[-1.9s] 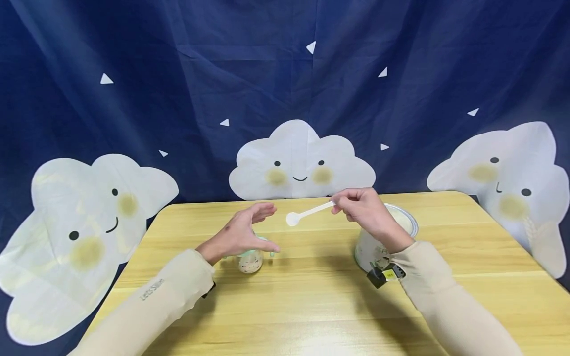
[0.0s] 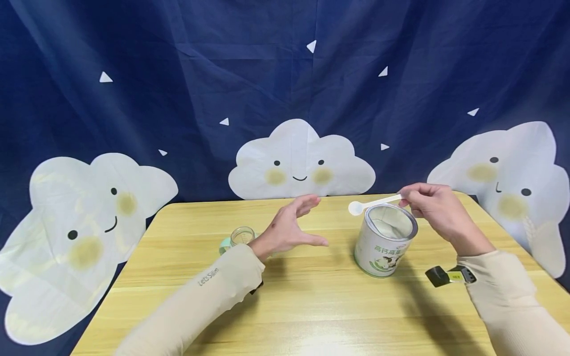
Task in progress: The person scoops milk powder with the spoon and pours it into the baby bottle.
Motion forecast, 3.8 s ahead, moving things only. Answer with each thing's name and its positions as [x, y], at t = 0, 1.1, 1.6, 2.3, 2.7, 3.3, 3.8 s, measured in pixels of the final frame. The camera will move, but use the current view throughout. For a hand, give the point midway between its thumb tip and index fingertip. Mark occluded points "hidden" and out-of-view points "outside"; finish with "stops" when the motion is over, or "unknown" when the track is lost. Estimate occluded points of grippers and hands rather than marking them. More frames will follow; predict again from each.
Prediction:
white plastic measuring spoon: [375, 203] [399, 207] [400, 216] [388, 217] [387, 216] [402, 216] [401, 215]
left hand: [322, 220] [351, 221] [369, 226] [380, 228] stops
right hand: [403, 197] [426, 200] [420, 206] [396, 211] [391, 213] [419, 205] [423, 207]

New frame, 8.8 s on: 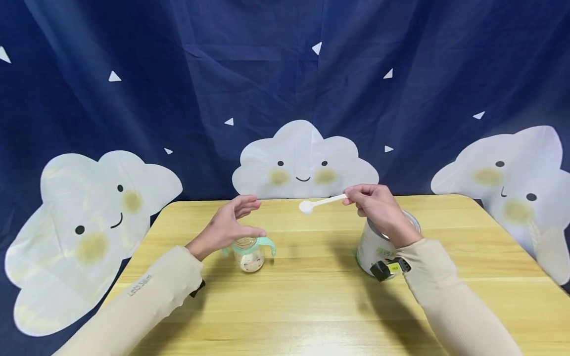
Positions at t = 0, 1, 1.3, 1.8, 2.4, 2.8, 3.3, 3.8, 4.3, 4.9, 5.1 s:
white plastic measuring spoon: [323, 202] [284, 211] [270, 214] [261, 225] [260, 228] [262, 224] [280, 219] [298, 212] [314, 207] [331, 207] [339, 206]
left hand: [260, 216] [248, 237] [248, 239] [248, 239] [248, 239] [248, 238] [255, 228] [262, 225] [272, 222] [285, 219] [292, 219]
right hand: [344, 194] [304, 202] [289, 206] [277, 216] [277, 227] [281, 221] [300, 212] [319, 205] [336, 202] [355, 203] [362, 202]

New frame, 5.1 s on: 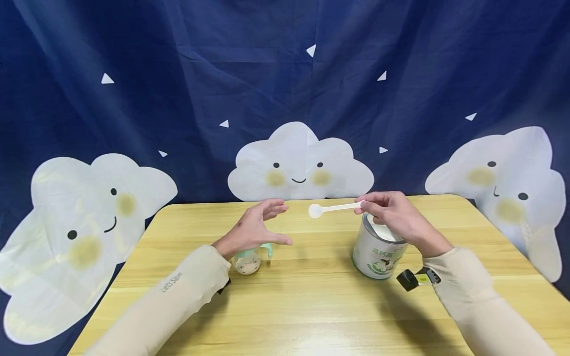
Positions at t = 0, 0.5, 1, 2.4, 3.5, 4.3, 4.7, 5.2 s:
white plastic measuring spoon: [335, 208] [354, 206] [373, 206] [402, 214] [394, 224] [391, 224] [400, 220] [401, 222]
left hand: [287, 221] [302, 221] [314, 221] [353, 230] [378, 232] stops
right hand: [357, 204] [379, 202] [399, 202] [426, 207] [402, 223] [399, 214] [418, 210] [420, 211]

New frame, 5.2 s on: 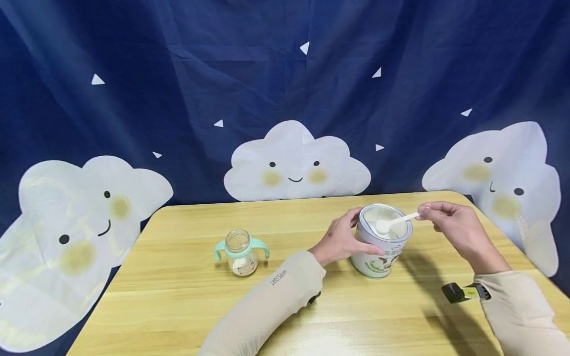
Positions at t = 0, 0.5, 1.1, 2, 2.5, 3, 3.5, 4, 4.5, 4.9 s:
white plastic measuring spoon: [398, 221] [398, 219] [398, 208] [378, 200] [369, 198] [356, 196] [341, 196] [319, 197] [308, 198] [292, 203]
left hand: [375, 230] [372, 230] [359, 228] [326, 220] [309, 212] [292, 211] [270, 213] [256, 220] [244, 229] [239, 239]
right hand: [418, 209] [417, 207] [420, 198] [400, 191] [390, 189] [377, 187] [361, 186] [338, 187] [326, 189] [311, 195]

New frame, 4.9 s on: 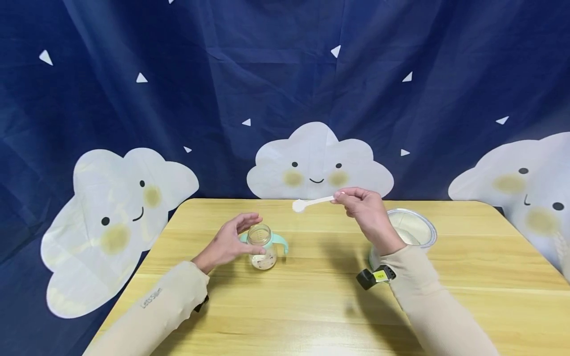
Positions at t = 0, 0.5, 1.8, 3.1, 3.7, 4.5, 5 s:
white plastic measuring spoon: [314, 202] [297, 208] [273, 228] [285, 216] [310, 209] [346, 204] [369, 204]
left hand: [261, 233] [259, 237] [259, 238] [261, 233] [269, 223] [289, 217] [308, 218]
right hand: [334, 195] [315, 202] [285, 223] [303, 210] [329, 203] [367, 198] [392, 199]

